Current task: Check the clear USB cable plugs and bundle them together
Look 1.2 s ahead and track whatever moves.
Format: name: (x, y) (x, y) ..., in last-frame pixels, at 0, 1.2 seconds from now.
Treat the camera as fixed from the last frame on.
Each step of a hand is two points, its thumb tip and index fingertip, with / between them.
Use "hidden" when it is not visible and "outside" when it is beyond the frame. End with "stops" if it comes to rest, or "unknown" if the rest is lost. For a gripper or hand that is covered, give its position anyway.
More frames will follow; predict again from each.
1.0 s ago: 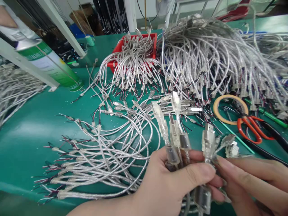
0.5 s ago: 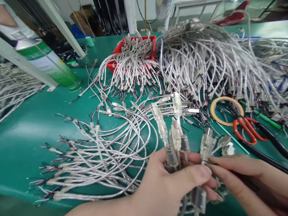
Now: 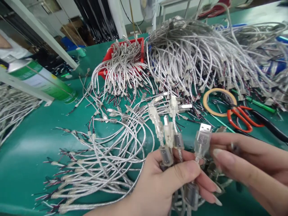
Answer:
bunch of clear USB cables: (180, 150) (193, 161)
left hand: (200, 159)/(198, 162) (219, 179)/(225, 186)

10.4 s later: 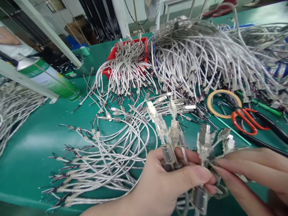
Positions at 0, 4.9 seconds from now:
left hand: (215, 168)/(198, 162) (221, 175)/(198, 165)

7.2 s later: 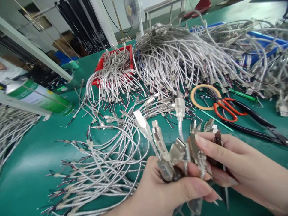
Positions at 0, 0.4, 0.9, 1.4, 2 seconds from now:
thin dark metal blade: hidden (227, 157) (219, 157) stops
left hand: (216, 182)/(201, 178) (216, 180)/(201, 180) (206, 173)/(201, 182) (199, 173)/(202, 183) (201, 175)/(202, 183)

